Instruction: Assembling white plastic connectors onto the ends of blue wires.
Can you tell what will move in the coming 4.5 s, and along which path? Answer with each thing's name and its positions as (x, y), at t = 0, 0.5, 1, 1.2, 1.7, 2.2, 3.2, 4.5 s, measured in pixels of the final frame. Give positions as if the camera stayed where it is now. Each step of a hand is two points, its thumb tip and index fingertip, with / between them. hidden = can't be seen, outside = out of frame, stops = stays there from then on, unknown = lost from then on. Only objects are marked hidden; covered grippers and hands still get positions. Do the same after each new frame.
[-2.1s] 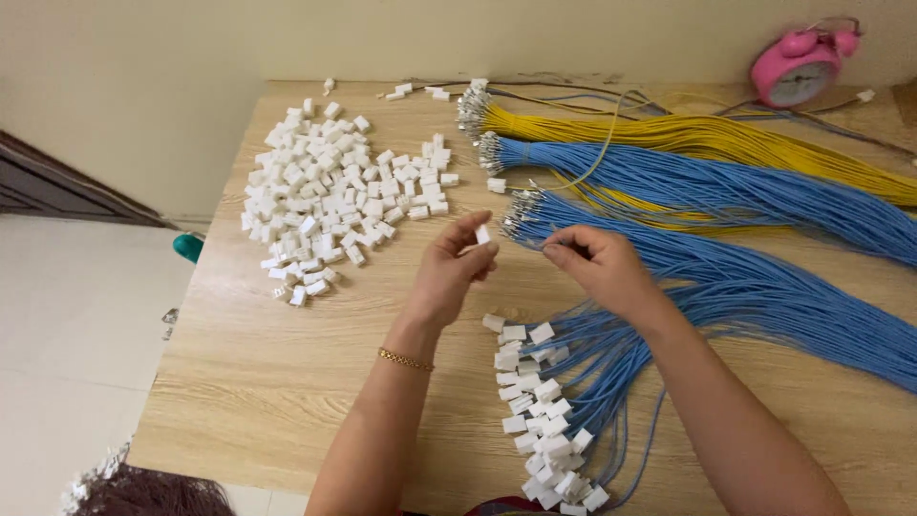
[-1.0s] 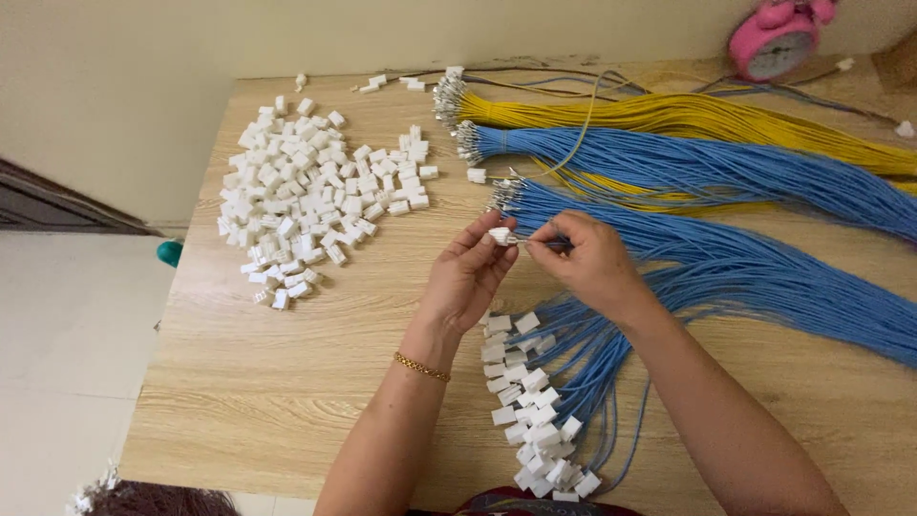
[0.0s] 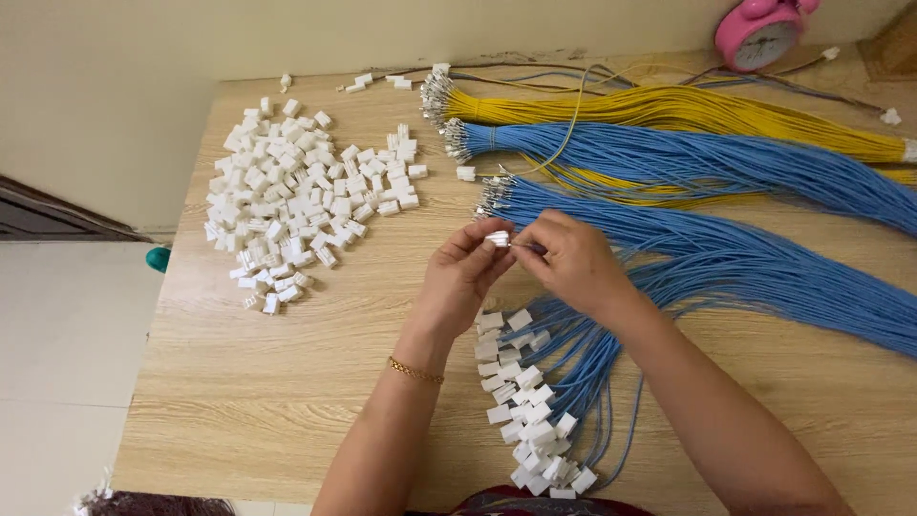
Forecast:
white plastic connector: (497, 238) (500, 243) (486, 298) (486, 298) (486, 298) (486, 298) hidden hidden
white plastic connector: hidden hidden hidden hidden hidden (494, 229) (511, 238) (487, 295)
blue wire with metal terminal: (533, 247) (531, 247) (518, 296) (518, 296) (518, 296) hidden hidden hidden
blue wire with metal terminal: hidden hidden hidden (539, 241) (540, 242) (548, 243) (540, 248) (524, 293)
left hand: (487, 239)/(495, 221) (494, 245)/(501, 229) (390, 216)/(386, 198) (395, 220)/(390, 206) (453, 223)/(458, 206) (476, 220)/(487, 218) (494, 230)/(501, 235) (418, 203)/(416, 184)
right hand: (516, 253)/(524, 245) (516, 250)/(524, 247) (517, 274)/(512, 271) (522, 257)/(535, 236) (519, 252)/(518, 244) (530, 247)/(534, 243) (526, 251)/(535, 245) (528, 239)/(528, 235)

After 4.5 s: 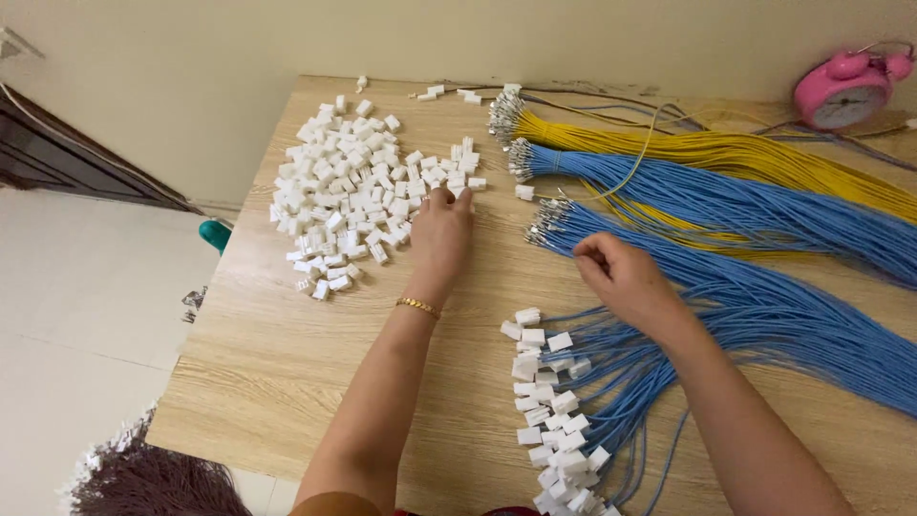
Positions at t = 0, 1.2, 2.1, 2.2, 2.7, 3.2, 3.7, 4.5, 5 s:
white plastic connector: hidden (537, 235) (544, 240) (545, 242) (550, 254) (524, 300) (524, 308) (524, 308) hidden
white plastic connector: hidden (469, 210) (469, 210) (469, 210) (469, 210) (469, 210) (467, 214) (541, 244) (552, 242)
blue wire with metal terminal: (585, 255) (584, 252) (586, 255) (587, 255) (576, 266) (561, 303) (562, 305) hidden hidden
blue wire with metal terminal: hidden hidden hidden hidden hidden hidden (564, 250) (597, 249) (600, 252)
left hand: (469, 210)/(469, 192) (524, 229)/(527, 218) (541, 239)/(544, 221) (539, 243)/(544, 225) (549, 254)/(553, 239) (516, 304)/(525, 291) (471, 223)/(463, 205) (543, 257)/(544, 235) (540, 245)/(545, 226)

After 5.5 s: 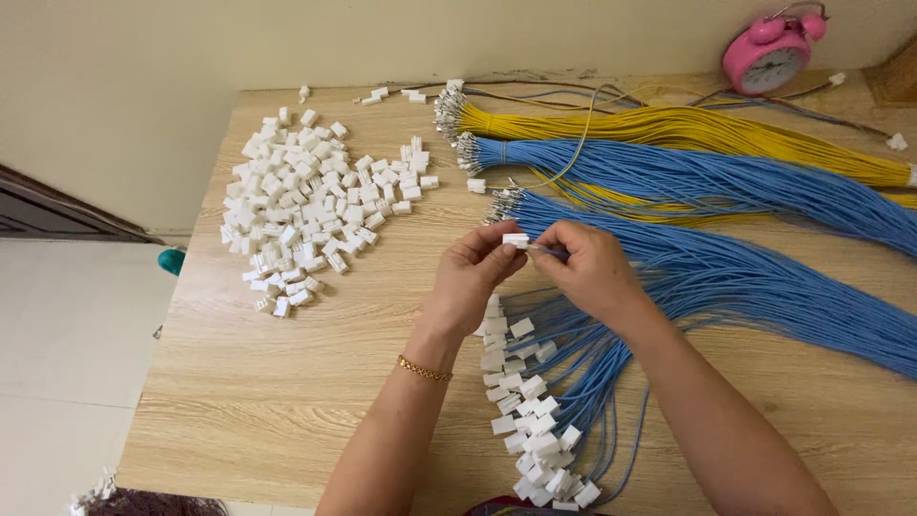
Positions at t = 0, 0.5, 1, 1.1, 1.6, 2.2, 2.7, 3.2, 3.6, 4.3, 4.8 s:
white plastic connector: (514, 241) (514, 249) (486, 277) (486, 277) (486, 277) (486, 277) (486, 277) hidden hidden hidden hidden
white plastic connector: hidden hidden hidden hidden (484, 238) (504, 239) (502, 239) (508, 254) (501, 273) (489, 297) (489, 297)
blue wire with metal terminal: (547, 249) (544, 252) (523, 277) (523, 277) (523, 277) (523, 277) (523, 277) hidden hidden hidden hidden
blue wire with metal terminal: hidden hidden hidden (543, 249) (549, 241) (551, 243) (546, 242) (538, 258) (532, 277) (523, 292) (523, 292)
left hand: (505, 245)/(510, 226) (506, 252)/(513, 235) (409, 212)/(401, 194) (400, 217)/(396, 198) (489, 248)/(482, 236) (501, 244)/(504, 226) (507, 249)/(509, 227) (512, 261)/(515, 243) (504, 281)/(508, 264) (436, 235)/(436, 220) (442, 220)/(434, 194)
right hand: (530, 254)/(539, 250) (528, 256)/(534, 257) (527, 266)/(522, 267) (533, 254)/(536, 253) (536, 245)/(536, 245) (540, 246)/(546, 248) (535, 246)/(546, 247) (526, 258)/(532, 259) (520, 278)/(520, 277) (499, 247)/(511, 243) (540, 249)/(542, 243)

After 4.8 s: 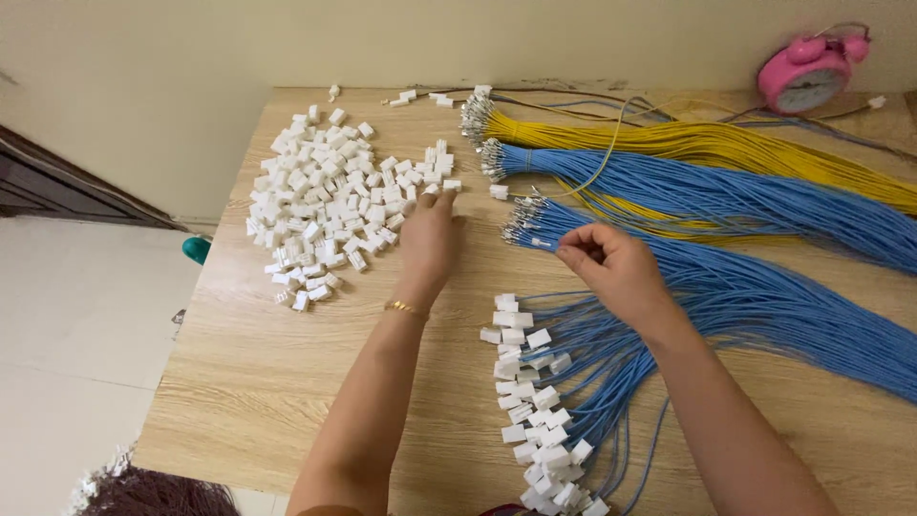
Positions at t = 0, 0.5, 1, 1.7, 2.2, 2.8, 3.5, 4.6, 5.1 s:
white plastic connector: (433, 189) (524, 242) (527, 244) (531, 249) (506, 276) (500, 284) (500, 284) hidden hidden
white plastic connector: hidden (427, 187) (427, 187) (427, 187) (427, 187) (427, 187) (488, 219) (523, 247) (530, 251)
blue wire with metal terminal: (567, 248) (570, 247) (570, 249) (563, 256) (546, 287) (536, 285) (536, 285) hidden hidden
blue wire with metal terminal: hidden hidden hidden hidden hidden (552, 235) (580, 238) (578, 259) (567, 259)
left hand: (460, 218)/(453, 192) (528, 252)/(528, 231) (520, 249)/(525, 236) (535, 259)/(537, 240) (506, 286)/(512, 267) (448, 215)/(447, 206) (488, 227)/(482, 206) (523, 256)/(526, 235) (535, 260)/(538, 242)
right hand: (560, 252)/(562, 247) (561, 252)/(565, 252) (560, 252)/(569, 255) (553, 259)/(562, 260) (553, 255)/(556, 256) (550, 237)/(558, 233) (571, 246)/(569, 244) (561, 262)/(573, 258) (556, 261)/(565, 259)

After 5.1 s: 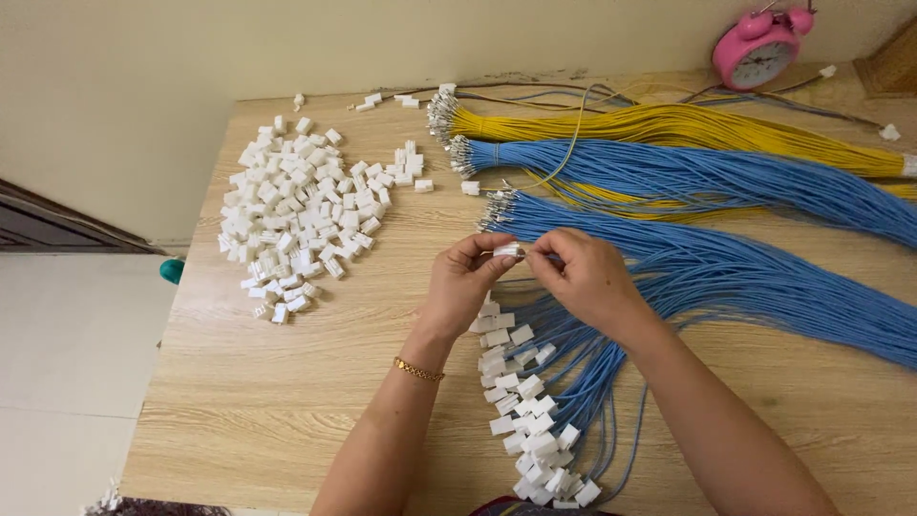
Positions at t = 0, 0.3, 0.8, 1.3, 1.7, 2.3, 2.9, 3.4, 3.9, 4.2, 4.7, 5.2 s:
white plastic connector: (506, 249) (507, 252) (491, 290) (482, 298) (482, 298) hidden hidden hidden hidden hidden hidden hidden
white plastic connector: (424, 185) (424, 185) (424, 185) (424, 185) (452, 202) (497, 231) (499, 233) (510, 235) (506, 236) (510, 239) (482, 295) (482, 295)
blue wire with metal terminal: (542, 255) (538, 256) (526, 293) (520, 292) (520, 292) hidden hidden hidden hidden hidden hidden hidden
blue wire with metal terminal: hidden hidden hidden (541, 230) (548, 236) (546, 239) (541, 245) (542, 244) (537, 246) (537, 247) (519, 289) (519, 289)
left hand: (512, 258)/(513, 240) (513, 259)/(513, 243) (492, 296)/(499, 281) (426, 209)/(424, 187) (431, 206)/(429, 197) (484, 227)/(493, 215) (484, 229)/(491, 221) (497, 231)/(497, 224) (500, 233)/(497, 227) (505, 238)/(500, 231) (401, 219)/(385, 206) (378, 220)/(384, 213)
right hand: (530, 257)/(539, 255) (525, 260)/(533, 259) (528, 246)/(535, 243) (533, 235)/(538, 230) (539, 244)/(542, 238) (536, 242)/(540, 241) (535, 248)/(543, 249) (530, 248)/(541, 248) (524, 249)/(531, 250) (524, 248)/(532, 249) (536, 247)/(538, 239) (515, 243)/(524, 238)

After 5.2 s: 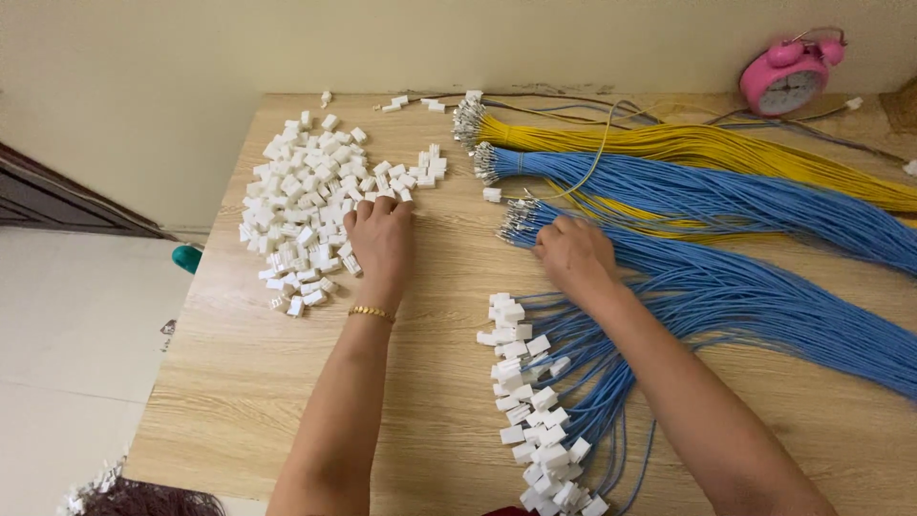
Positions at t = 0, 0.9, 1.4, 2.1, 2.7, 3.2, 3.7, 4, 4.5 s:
white plastic connector: hidden (521, 231) (520, 234) (518, 237) (522, 238) (531, 243) (517, 308) (497, 282) (497, 282)
blue wire with metal terminal: (542, 245) (573, 243) (576, 241) (576, 239) (572, 248) (565, 250) (548, 302) (534, 284) (534, 284)
left hand: (402, 215)/(408, 209) (513, 234)/(522, 215) (508, 226)/(508, 211) (518, 236)/(526, 215) (522, 240)/(527, 227) (534, 243)/(539, 232) (514, 299)/(517, 297) (426, 211)/(413, 195) (404, 202)/(408, 194)
right hand: (536, 249)/(546, 244) (563, 245)/(568, 250) (566, 244)/(569, 248) (570, 241)/(571, 243) (562, 249)/(567, 253) (558, 251)/(564, 256) (543, 314)/(543, 314) (548, 249)/(552, 242) (543, 233)/(550, 232)

